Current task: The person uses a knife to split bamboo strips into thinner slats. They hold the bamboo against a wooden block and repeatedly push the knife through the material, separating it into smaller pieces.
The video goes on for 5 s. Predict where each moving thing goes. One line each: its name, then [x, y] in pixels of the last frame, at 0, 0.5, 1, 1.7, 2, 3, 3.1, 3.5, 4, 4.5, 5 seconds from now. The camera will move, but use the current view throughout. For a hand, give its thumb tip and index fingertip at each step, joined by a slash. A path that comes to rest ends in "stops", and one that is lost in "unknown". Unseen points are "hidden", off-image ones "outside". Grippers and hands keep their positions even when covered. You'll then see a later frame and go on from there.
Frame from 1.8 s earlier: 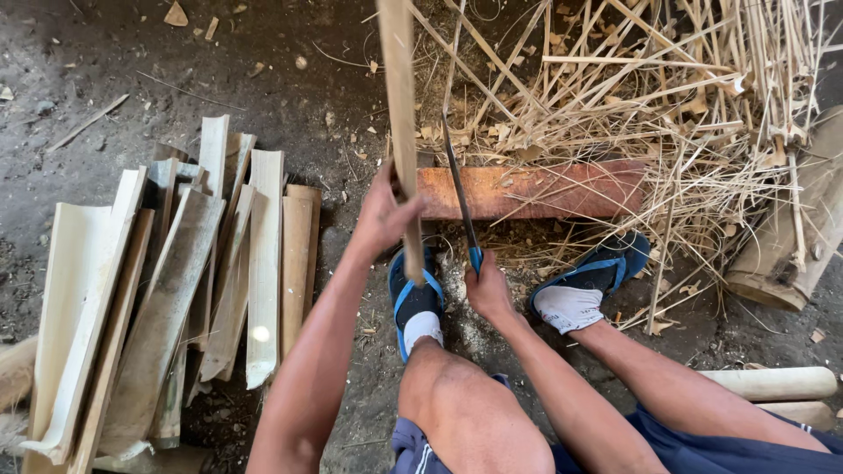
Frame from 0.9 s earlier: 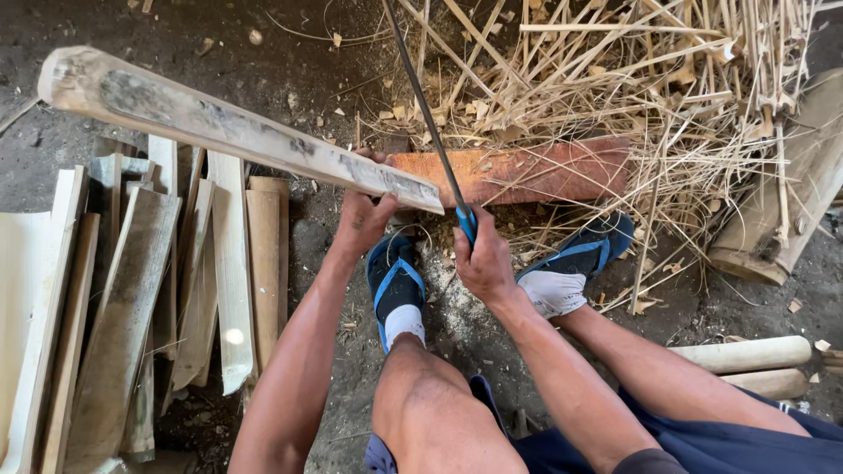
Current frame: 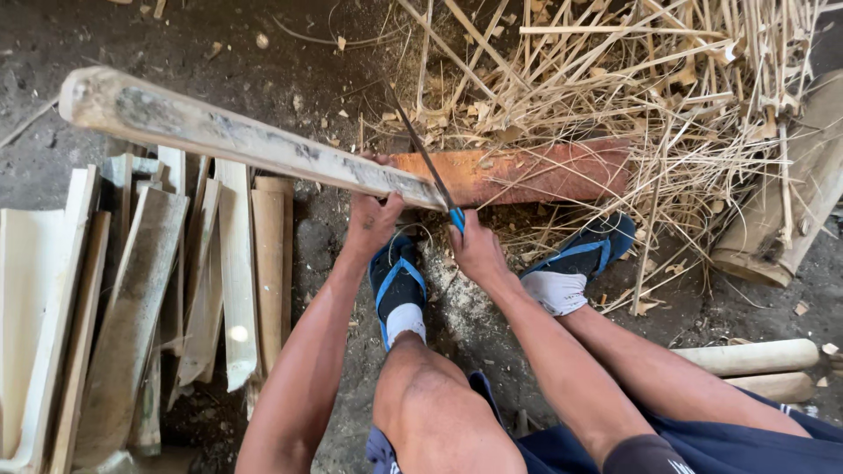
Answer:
machete with blue handle: [424, 155] [425, 161] [417, 120] [419, 142] [414, 150] [417, 149] [413, 150] [401, 158] [410, 142] [419, 155] [425, 164]
bamboo slat with rounded ends: [263, 146] [265, 164] [342, 301] [346, 301] [351, 302] [252, 204] [251, 195] [249, 175] [249, 169] [264, 198] [320, 251]
left hand: [394, 196]/[370, 154] [397, 199]/[366, 160] [417, 216]/[387, 204] [416, 214]/[386, 205] [415, 216]/[388, 206] [355, 189]/[329, 185] [356, 187]/[329, 182] [357, 180]/[330, 174] [360, 175]/[334, 171] [363, 184]/[338, 186] [358, 218]/[368, 222]

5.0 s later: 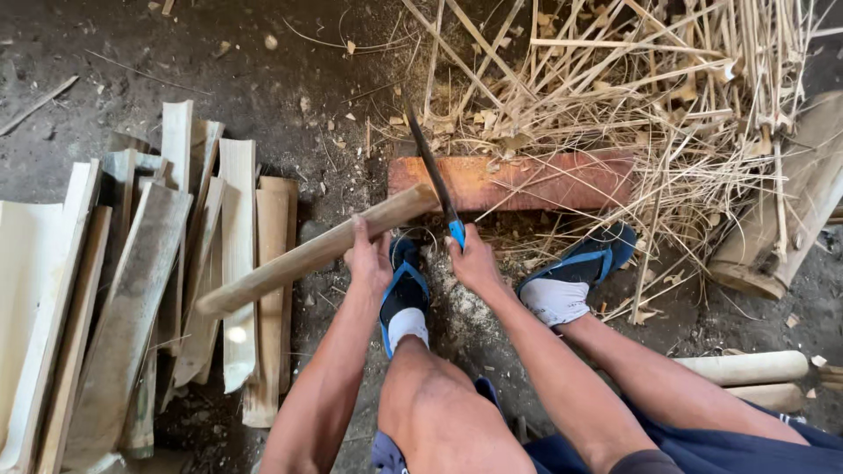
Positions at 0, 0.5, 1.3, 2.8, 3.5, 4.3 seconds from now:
machete with blue handle: [431, 167] [445, 152] [456, 141] [431, 156] [424, 170] [414, 173]
bamboo slat with rounded ends: [320, 250] [325, 248] [408, 276] [393, 290] [356, 289] [389, 274]
left hand: [361, 218]/[369, 222] [371, 242]/[373, 206] [421, 272]/[409, 240] [414, 275]/[406, 242] [396, 269]/[388, 232] [390, 274]/[390, 246]
right hand: [449, 235]/[459, 234] [454, 237]/[464, 237] [453, 230]/[464, 223] [458, 222]/[467, 216] [453, 251]/[458, 249] [432, 236]/[442, 227]

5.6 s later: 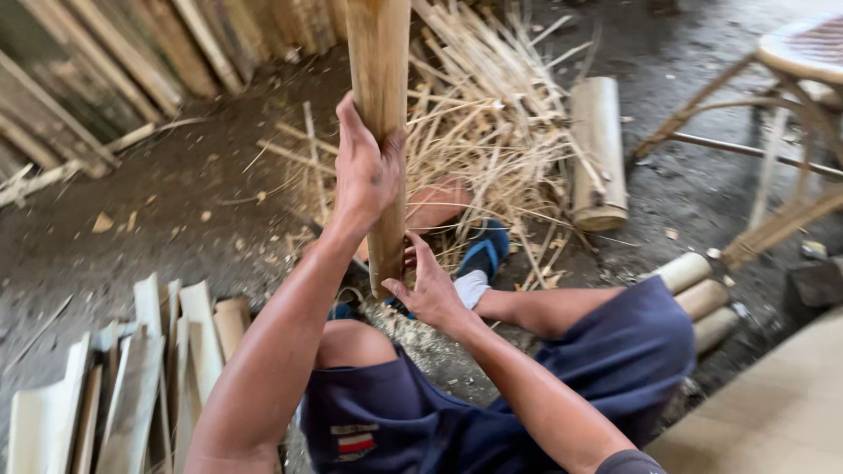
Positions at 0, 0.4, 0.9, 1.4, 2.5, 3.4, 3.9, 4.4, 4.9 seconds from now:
machete with blue handle: hidden [362, 284] [362, 284] [362, 284] [362, 284] [362, 284] [363, 216] [365, 212] [330, 138]
bamboo slat with rounded ends: [382, 118] [602, 171] [805, 352] [686, 424] [700, 339] stops
pale split bamboo piece with square ends: [202, 345] [202, 345] [202, 345] [202, 345] [202, 345] [202, 345] [243, 261] [270, 171] [325, 196]
left hand: [403, 131]/[361, 95] [615, 189]/[601, 134] [751, 420]/[766, 387] [716, 448]/[731, 421] [372, 262]/[376, 243] [256, 336]/[225, 336] [269, 269]/[233, 278] [328, 214]/[284, 185] [360, 220]/[311, 157]
right hand: [389, 284]/[411, 234] [509, 319]/[581, 274] [713, 385]/[749, 381] [635, 428]/[678, 455] [377, 258]/[371, 240] [313, 295]/[313, 291] [380, 268]/[389, 251] [398, 266]/[404, 247] [380, 243]/[382, 216]

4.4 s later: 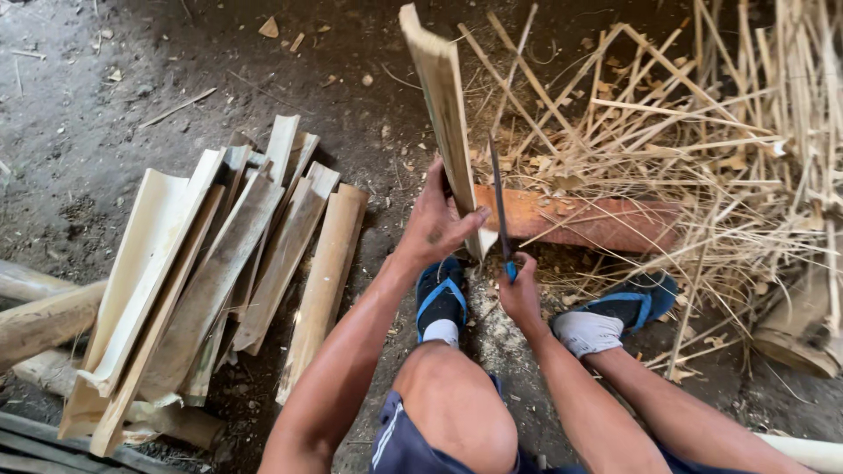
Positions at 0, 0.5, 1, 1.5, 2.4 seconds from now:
machete with blue handle: [499, 198] [612, 171] [607, 201] [584, 199] [587, 214]
pale split bamboo piece with square ends: [449, 132] [538, 237] [555, 277] [582, 312] [583, 313]
left hand: [488, 213]/[451, 152] [546, 262]/[539, 163] [550, 293]/[558, 209] [568, 310]/[572, 228] [564, 306]/[571, 228]
right hand: [505, 272]/[520, 253] [578, 326]/[596, 289] [583, 359]/[597, 318] [599, 363]/[629, 356] [606, 365]/[636, 357]

